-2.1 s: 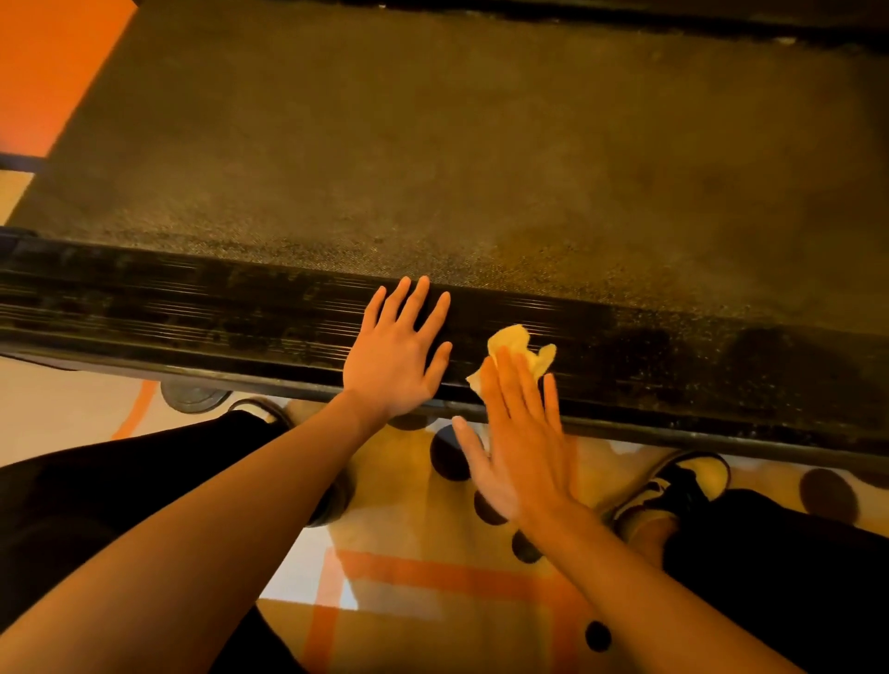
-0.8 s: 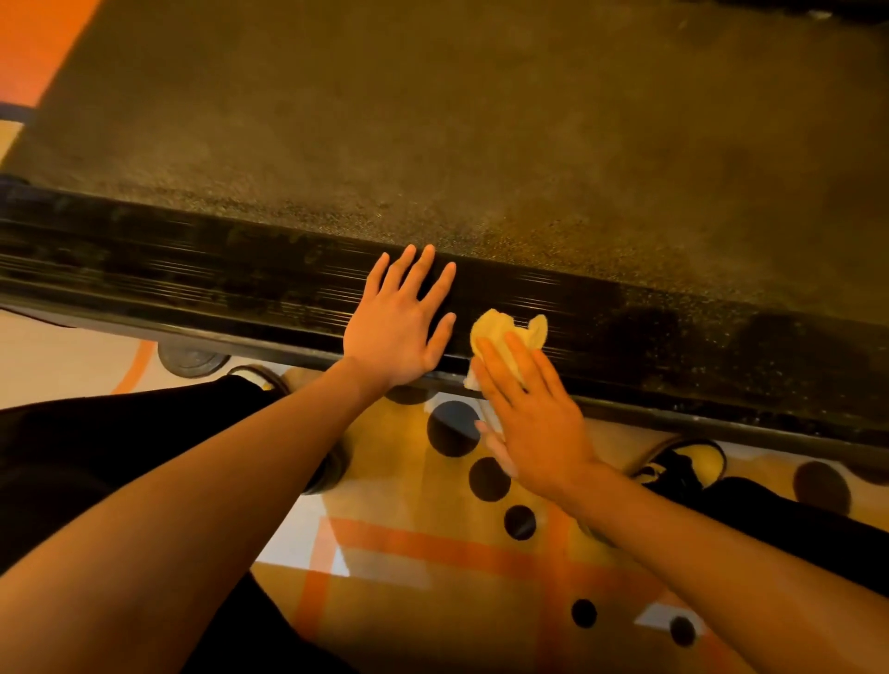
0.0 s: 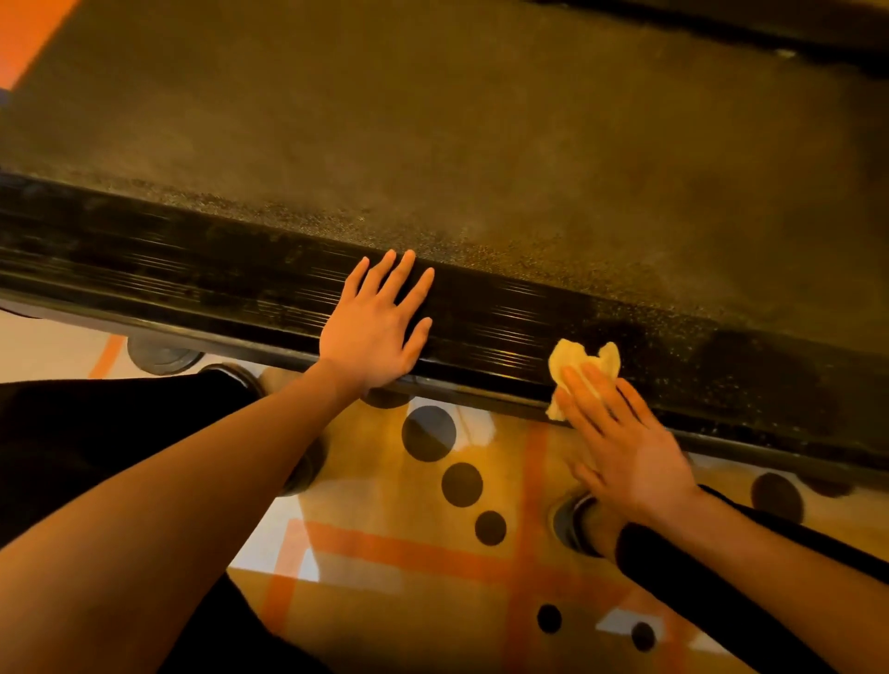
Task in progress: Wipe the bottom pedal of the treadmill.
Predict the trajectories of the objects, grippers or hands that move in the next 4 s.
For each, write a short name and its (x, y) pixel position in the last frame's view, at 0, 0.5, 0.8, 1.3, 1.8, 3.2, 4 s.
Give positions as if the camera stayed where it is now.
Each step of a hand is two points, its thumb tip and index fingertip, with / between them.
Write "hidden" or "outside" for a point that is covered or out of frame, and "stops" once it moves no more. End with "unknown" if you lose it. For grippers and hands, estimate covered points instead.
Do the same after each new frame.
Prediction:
crumpled pale yellow wipe: (581, 372) (581, 372) (521, 359) (639, 385) (673, 389) (645, 312) (613, 303)
left hand: (428, 316)/(424, 271) (428, 317)/(425, 270) (429, 316)/(426, 270) (428, 316)/(427, 269) (428, 318)/(426, 269) (512, 331)/(506, 280) (513, 331)/(507, 280)
right hand: (572, 452)/(566, 385) (558, 457)/(558, 384) (476, 447)/(494, 370) (570, 451)/(609, 391) (597, 435)/(642, 390) (601, 340)/(626, 305) (587, 338)/(596, 297)

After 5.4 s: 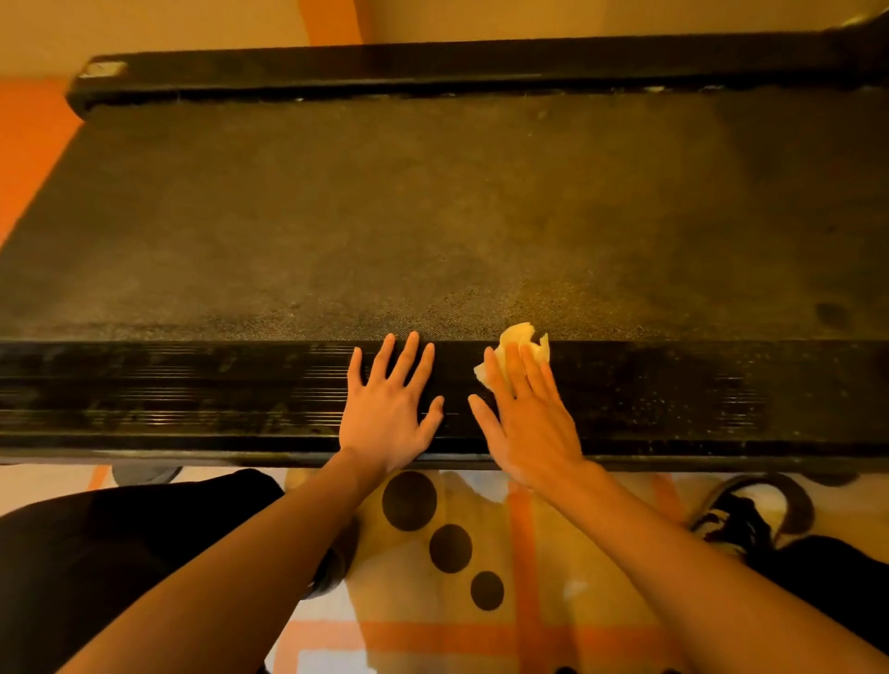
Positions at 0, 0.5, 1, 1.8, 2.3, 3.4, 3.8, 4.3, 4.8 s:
crumpled pale yellow wipe: (514, 353) (498, 352) (487, 351) (606, 344) (585, 349) (568, 344) (478, 338) (522, 339) (627, 337)
right hand: (477, 392)/(494, 352) (467, 393)/(484, 358) (462, 397)/(475, 353) (564, 371)/(588, 335) (547, 390)/(570, 350) (531, 390)/(551, 343) (419, 382)/(459, 337) (460, 373)/(500, 331) (591, 381)/(603, 335)

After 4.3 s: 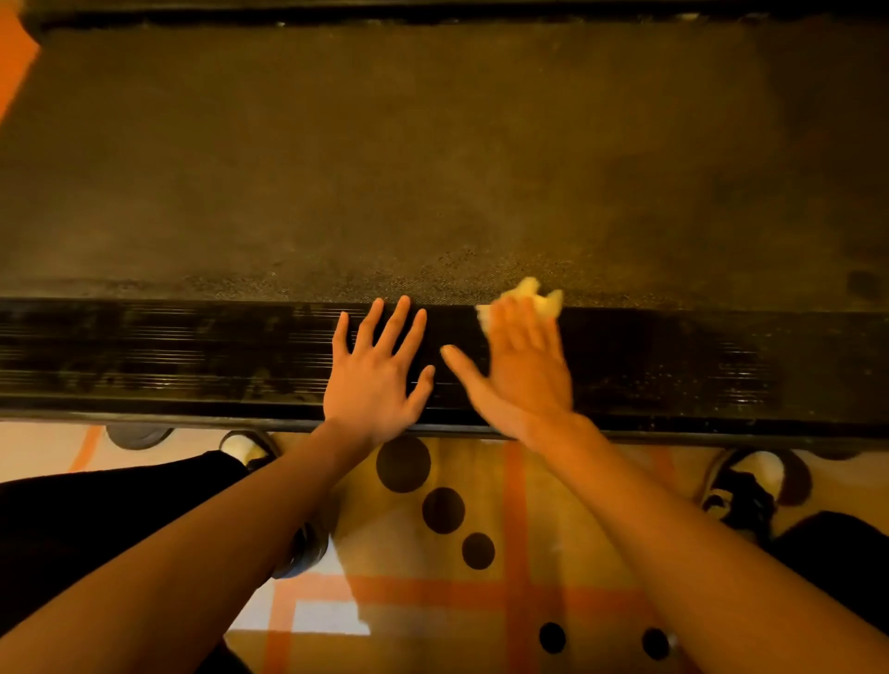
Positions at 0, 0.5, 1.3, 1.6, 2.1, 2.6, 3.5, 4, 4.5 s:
crumpled pale yellow wipe: (521, 306) (636, 306) (549, 377) (667, 381) (633, 389) (689, 393) (541, 384) (589, 384) (650, 372)
left hand: (430, 366)/(417, 316) (430, 363)/(416, 313) (488, 363)/(474, 313) stops
right hand: (451, 343)/(498, 296) (594, 353)/(611, 303) (510, 445)/(523, 381) (605, 450)/(629, 389) (620, 466)/(613, 407) (709, 462)/(680, 407) (531, 456)/(523, 391) (547, 450)/(554, 390) (589, 432)/(613, 373)

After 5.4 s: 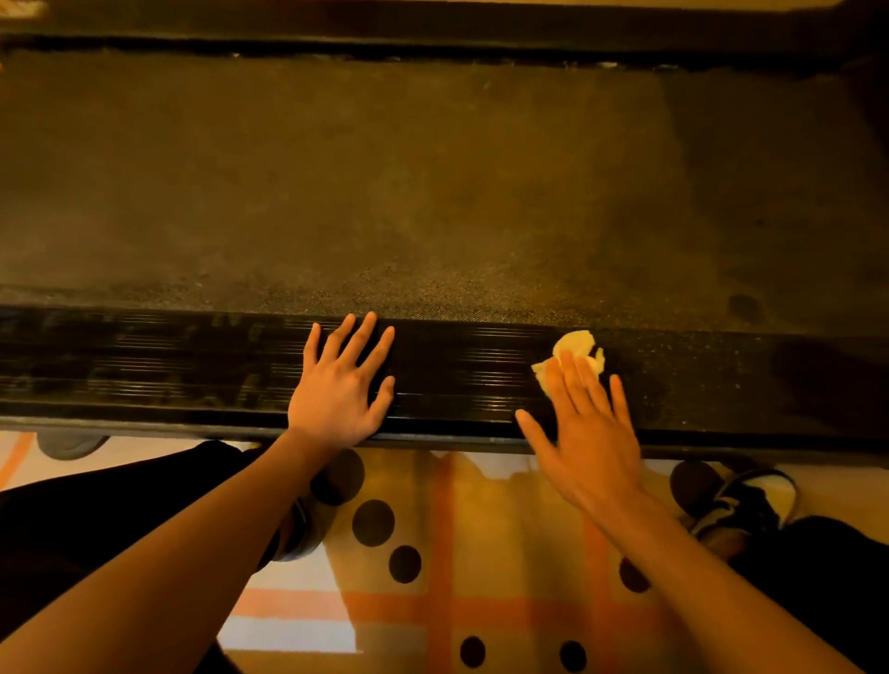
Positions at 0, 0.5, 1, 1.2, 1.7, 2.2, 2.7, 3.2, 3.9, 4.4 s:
crumpled pale yellow wipe: (571, 361) (583, 333) (601, 328) (519, 323) (570, 326) (581, 326) (540, 325) (549, 323) (609, 327) (611, 326)
left hand: (391, 375)/(386, 330) (391, 374)/(386, 330) (391, 374)/(385, 330) (392, 374)/(386, 329) (394, 373)/(388, 327) (406, 378)/(387, 326) (486, 387)/(466, 332) (503, 389)/(486, 331) stops
right hand: (521, 410)/(551, 359) (537, 371)/(564, 328) (552, 357)/(586, 319) (457, 351)/(495, 315) (506, 344)/(541, 322) (513, 349)/(555, 316) (500, 376)/(517, 327) (499, 355)/(520, 316) (569, 368)/(585, 320) (572, 370)/(586, 318)

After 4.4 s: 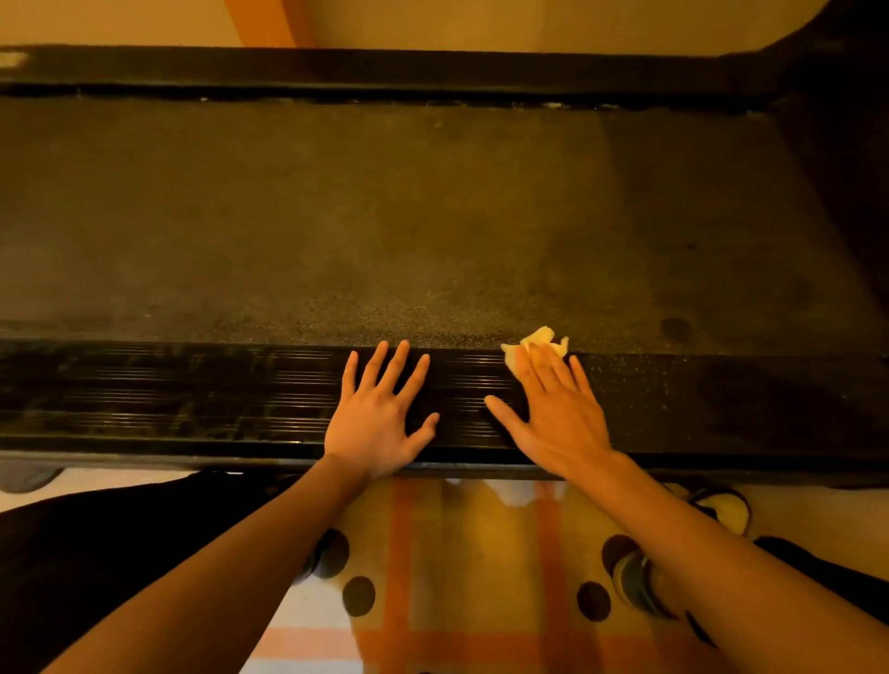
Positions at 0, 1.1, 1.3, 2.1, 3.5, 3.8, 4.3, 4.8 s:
crumpled pale yellow wipe: (535, 350) (501, 351) (536, 350) (481, 349) (602, 357) (510, 349) (494, 348) (491, 358)
right hand: (493, 394)/(519, 343) (457, 392)/(481, 343) (479, 376)/(518, 337) (438, 386)/(465, 341) (534, 377)/(575, 344) (471, 395)/(489, 346) (450, 388)/(478, 341) (450, 414)/(472, 357)

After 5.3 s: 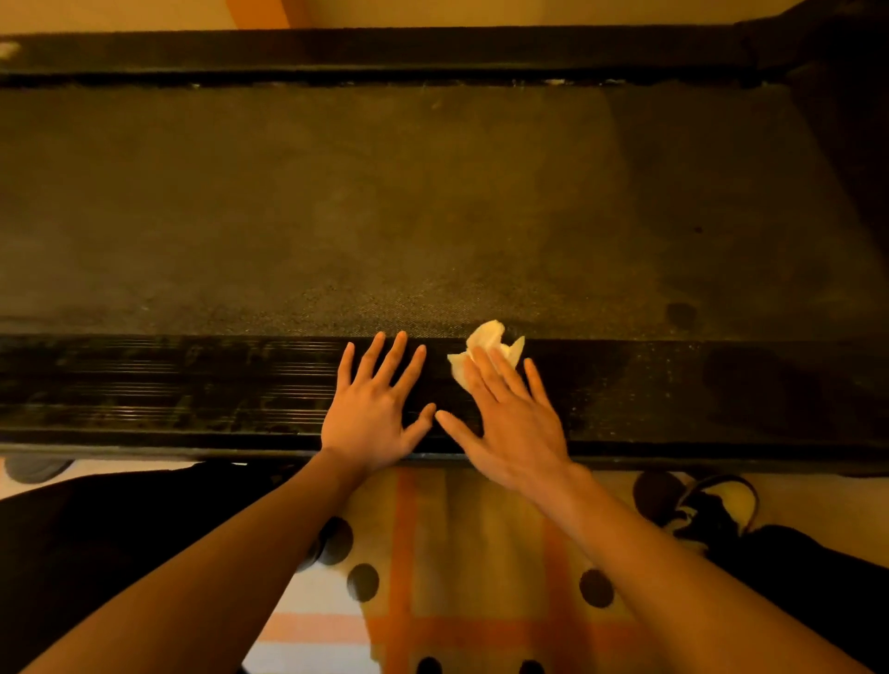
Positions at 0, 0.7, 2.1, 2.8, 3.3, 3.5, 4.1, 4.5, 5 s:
crumpled pale yellow wipe: (486, 353) (620, 374) (608, 426) (494, 394) (521, 385) (589, 410) (644, 430) (558, 402) (614, 387)
left hand: (434, 402)/(419, 347) (431, 403)/(417, 349) (432, 403)/(418, 349) (431, 404)/(418, 350) (431, 403)/(418, 349) (430, 403)/(418, 349) (430, 401)/(419, 346) (456, 398)/(432, 349) (523, 399)/(506, 345)
right hand: (443, 408)/(467, 352) (561, 406)/(601, 362) (600, 513)/(598, 437) (456, 488)/(471, 408) (460, 455)/(496, 390) (551, 489)/(568, 417) (652, 500)/(620, 441) (531, 480)/(535, 410) (562, 445)/(589, 382)

